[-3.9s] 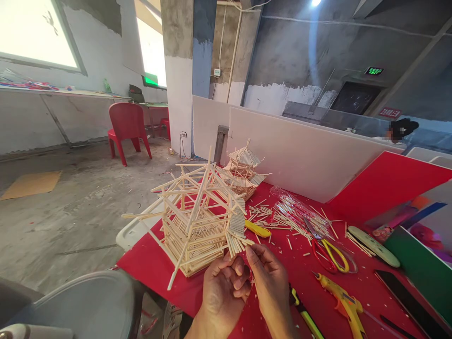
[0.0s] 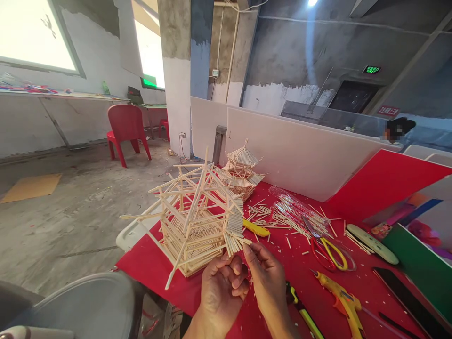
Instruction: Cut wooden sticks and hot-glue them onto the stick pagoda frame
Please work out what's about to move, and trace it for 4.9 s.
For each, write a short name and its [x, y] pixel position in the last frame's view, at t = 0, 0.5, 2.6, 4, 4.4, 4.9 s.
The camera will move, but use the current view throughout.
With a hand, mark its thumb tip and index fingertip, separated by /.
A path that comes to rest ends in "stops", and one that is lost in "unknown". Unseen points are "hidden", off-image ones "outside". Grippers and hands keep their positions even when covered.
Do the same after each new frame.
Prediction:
yellow hot glue gun: [343, 297] [343, 297] hidden [319, 295] [323, 306] [311, 302]
short wooden stick: hidden hidden hidden [255, 278] [281, 287] [271, 283]
left hand: [230, 258]/[233, 266] [229, 257]/[232, 266] [264, 279]/[258, 273] [260, 279]/[255, 280] [285, 289]/[280, 290] [277, 289]/[270, 287]

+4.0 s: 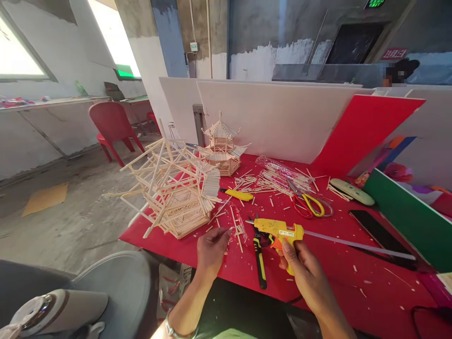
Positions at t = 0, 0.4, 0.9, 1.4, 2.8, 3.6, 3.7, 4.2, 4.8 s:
yellow hot glue gun: [279, 233] [280, 239] [272, 239] [260, 230] stops
short wooden stick: [229, 231] [245, 231] [236, 230] [222, 222] [218, 219] stops
left hand: [232, 230]/[230, 233] [246, 231]/[245, 234] [238, 232]/[237, 233] [224, 224]/[224, 225] [218, 222]/[219, 224] [219, 223]/[220, 224] [220, 223]/[220, 223] [219, 220]/[220, 222] [219, 219]/[221, 223]
right hand: [284, 243]/[279, 247] [275, 248]/[272, 243] [266, 249]/[266, 246] [252, 240]/[255, 237] [251, 237]/[254, 237] [252, 240]/[254, 238] [252, 239]/[255, 236] stops

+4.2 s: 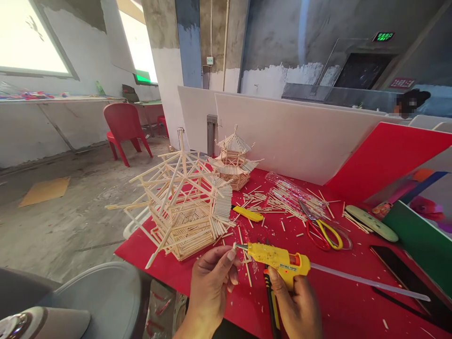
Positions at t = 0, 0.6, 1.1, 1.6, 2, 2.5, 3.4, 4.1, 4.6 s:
left hand: [236, 251]/[235, 251] [236, 250]/[236, 252] [237, 255]/[237, 254] [238, 255]/[237, 255] [236, 259]/[239, 260] [228, 261]/[234, 260] [233, 254]/[236, 253] [231, 258]/[235, 257] [233, 260]/[237, 260]
right hand: [270, 272]/[271, 265] [271, 275]/[272, 267] [271, 275]/[272, 266] [273, 274]/[274, 270] [272, 274]/[274, 270] [270, 275]/[272, 269] [266, 273]/[276, 270] [275, 272]/[280, 277] [273, 268]/[282, 274]

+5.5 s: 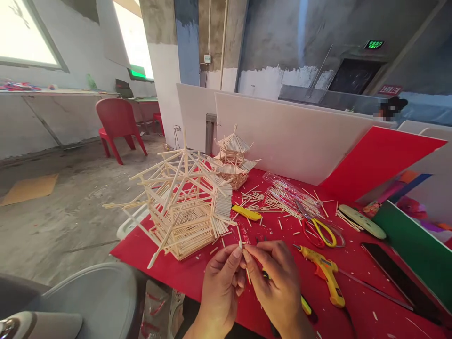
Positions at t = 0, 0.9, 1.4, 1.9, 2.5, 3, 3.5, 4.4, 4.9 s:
short wooden stick: [241, 245] [246, 242] [232, 228] [227, 227] stops
left hand: [241, 250]/[242, 249] [249, 258]/[251, 245] [223, 243]/[225, 240] [225, 232]/[220, 239] stops
right hand: [252, 256]/[245, 247] [251, 251]/[247, 244] [234, 231]/[231, 237] [231, 227]/[232, 237] [231, 225]/[228, 231] [230, 228]/[227, 233] stops

